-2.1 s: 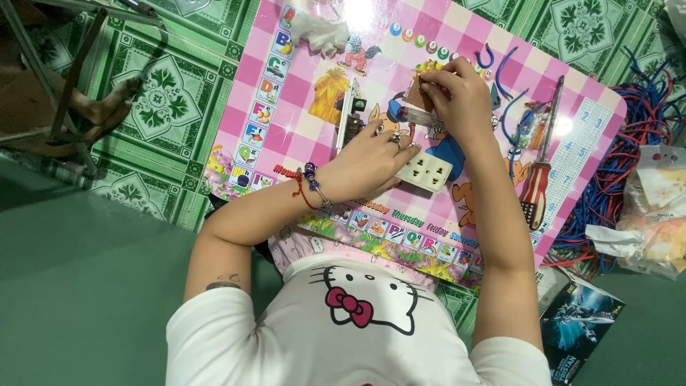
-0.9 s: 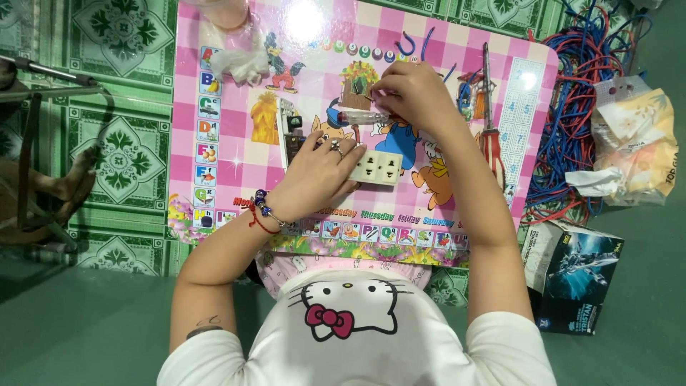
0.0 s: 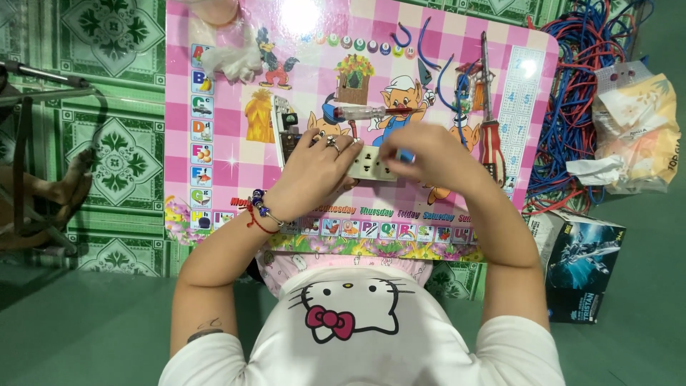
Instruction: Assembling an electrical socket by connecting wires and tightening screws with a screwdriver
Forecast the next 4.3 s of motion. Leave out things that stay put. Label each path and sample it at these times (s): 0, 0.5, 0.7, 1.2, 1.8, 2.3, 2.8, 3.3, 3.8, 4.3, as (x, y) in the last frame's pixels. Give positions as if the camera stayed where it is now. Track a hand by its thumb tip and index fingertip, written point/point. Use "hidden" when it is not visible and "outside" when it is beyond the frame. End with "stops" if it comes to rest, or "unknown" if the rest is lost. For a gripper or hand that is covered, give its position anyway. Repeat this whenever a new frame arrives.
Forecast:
screwdriver with stars-and-stripes handle: (489, 129) (489, 129) (489, 129) (489, 129) (489, 129) (488, 127) (582, 226) (462, 176) (454, 187) (440, 188)
left hand: (351, 181)/(360, 146) (351, 182)/(359, 148) (350, 182)/(359, 148) (350, 181)/(358, 147) (349, 181)/(358, 147) (350, 179)/(359, 143) (376, 166)/(372, 158) (383, 183)/(373, 162) stops
right hand: (386, 163)/(384, 161) (382, 166)/(383, 168) (379, 165)/(382, 164) (378, 165)/(383, 164) (381, 165)/(380, 163) (471, 170)/(500, 146) (664, 294)/(656, 237) (488, 192)/(580, 180) (482, 225)/(505, 204) (438, 219)/(505, 202)

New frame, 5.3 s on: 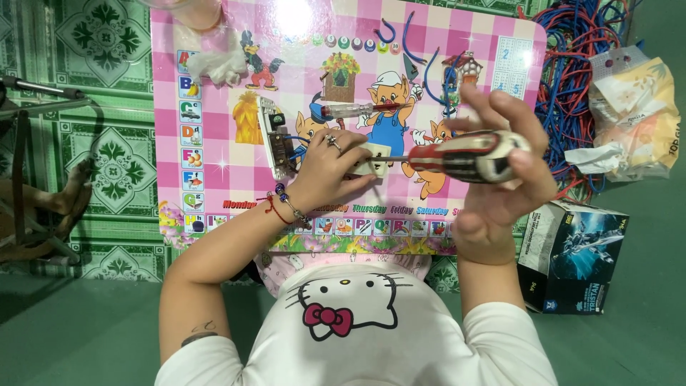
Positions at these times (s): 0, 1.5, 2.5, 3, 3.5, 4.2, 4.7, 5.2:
screwdriver with stars-and-stripes handle: (442, 159) (442, 186) (444, 180) (434, 201) (443, 197) (439, 191) stops
cream electrical socket block: (368, 160) (329, 158) stops
left hand: (380, 179)/(368, 156) (431, 197)/(444, 141) (434, 221)/(446, 161) (444, 207)/(442, 165) (424, 203)/(427, 182) (428, 201)/(456, 165) (420, 202)/(440, 171) (424, 201)/(444, 162)
right hand: (473, 225)/(513, 153) (468, 218)/(482, 176) (439, 211)/(508, 190) (449, 248)/(474, 211) (433, 224)/(487, 205) (449, 223)/(477, 192) (437, 224)/(486, 184) (482, 246)/(496, 188)

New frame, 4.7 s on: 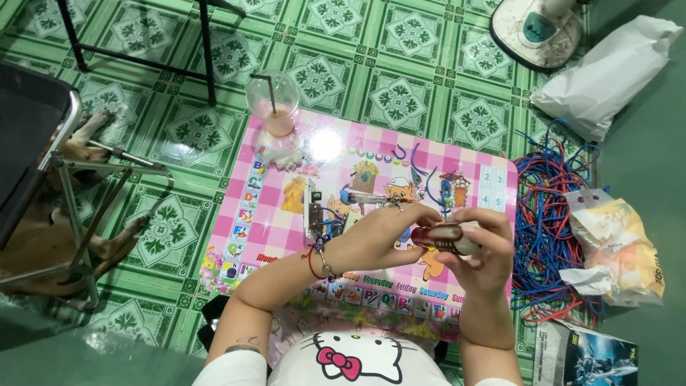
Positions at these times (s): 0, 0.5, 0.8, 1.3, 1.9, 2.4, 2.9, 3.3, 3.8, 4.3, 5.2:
cream electrical socket block: (353, 220) (353, 220) (353, 220) (353, 220) (353, 220) (353, 220) (353, 220) (385, 239) stops
left hand: (423, 249)/(437, 223) (425, 245)/(439, 216) (429, 256)/(436, 223) (431, 249)/(434, 220) (429, 251)/(432, 231) (431, 252)/(435, 229) (419, 260)/(434, 218) (388, 228)/(379, 230) (382, 224)/(379, 224) (384, 238)/(387, 220) (379, 229)/(384, 221)
right hand: (435, 260)/(467, 229) (464, 266)/(467, 217) (427, 269)/(466, 244) (430, 272)/(473, 242) (440, 265)/(482, 241) (448, 272)/(484, 244) (448, 251)/(483, 240) (442, 246)/(482, 230) (443, 243)/(479, 227) (425, 245)/(472, 233) (426, 251)/(466, 229)

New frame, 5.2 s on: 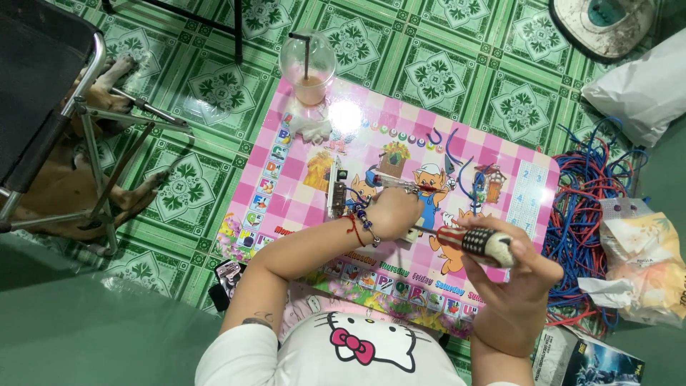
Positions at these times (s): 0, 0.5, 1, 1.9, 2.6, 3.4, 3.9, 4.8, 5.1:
screwdriver with stars-and-stripes handle: (461, 238) (456, 245) (461, 241) (466, 245) (462, 245) (465, 239) (462, 237) (461, 247) (472, 250)
left hand: (401, 220)/(407, 212) (438, 163)/(442, 172) (424, 165)/(426, 178) (407, 192)/(445, 195) (380, 196)/(388, 210) (403, 230)/(398, 228) (409, 252)/(397, 229) (395, 219)/(391, 227) (399, 226)/(403, 224)
right hand: (458, 258)/(514, 246) (459, 268)/(506, 256) (460, 265)/(512, 257) (466, 267)/(515, 257) (463, 266)/(517, 261) (468, 254)/(524, 245) (460, 251)/(520, 247) (460, 267)/(489, 259) (456, 271)/(508, 255)

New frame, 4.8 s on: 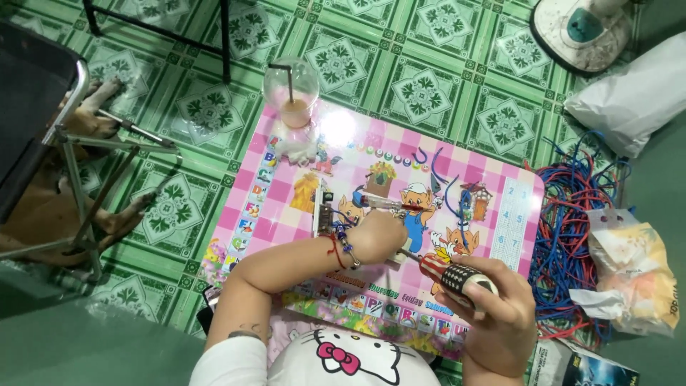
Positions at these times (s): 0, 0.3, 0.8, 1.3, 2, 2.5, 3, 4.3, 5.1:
screwdriver with stars-and-stripes handle: (443, 272) (453, 276) (455, 274) (460, 274) (461, 277) (469, 257) (460, 275) (566, 315) (527, 306)
cream electrical socket block: (393, 253) (397, 253) (398, 255) (401, 241) (397, 253) (397, 250) (397, 247) (374, 242) (387, 251)
left hand: (382, 238)/(378, 246) (386, 244)/(390, 242) (384, 247)/(390, 239) (367, 202)/(418, 159) (385, 263)/(394, 241) (374, 251)/(394, 240) (391, 261)/(405, 239) (362, 178)/(355, 184) (368, 237)/(364, 244)
right hand: (443, 291)/(469, 286) (438, 297)/(487, 282) (459, 299)/(486, 277) (461, 295)/(495, 279) (450, 306)/(491, 282) (463, 256)/(518, 247) (449, 298)/(478, 269) (617, 381)/(675, 381) (546, 346)/(575, 305)

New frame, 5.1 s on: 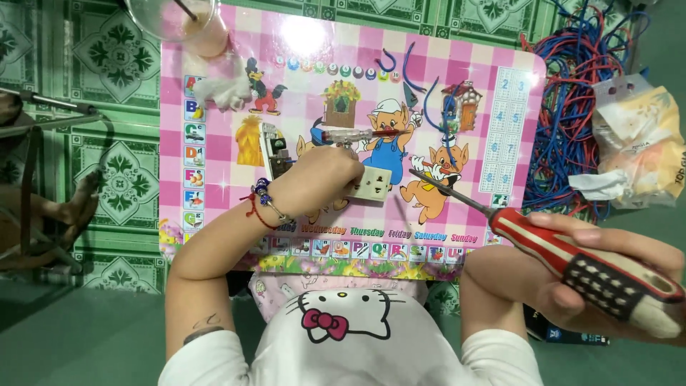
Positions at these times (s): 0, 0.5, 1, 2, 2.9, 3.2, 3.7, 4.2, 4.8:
screwdriver with stars-and-stripes handle: (531, 238) (514, 240) (506, 239) (487, 231) (482, 239) (469, 239) (447, 217) (420, 209) (402, 226)
left hand: (340, 175)/(336, 186) (347, 177)/(336, 190) (328, 178)/(331, 190) (328, 183)/(333, 193) (338, 180)/(339, 189) (354, 183)/(349, 181) (360, 201)/(353, 176) (355, 200)/(346, 177) (352, 195)/(353, 173)
right hand: (555, 285)/(593, 229) (529, 272)/(637, 289) (512, 270)/(619, 283) (498, 264)/(592, 271) (502, 269)/(591, 268) (500, 269)/(585, 267) (486, 242)/(558, 228) (451, 227)/(505, 207) (403, 240)/(391, 227)

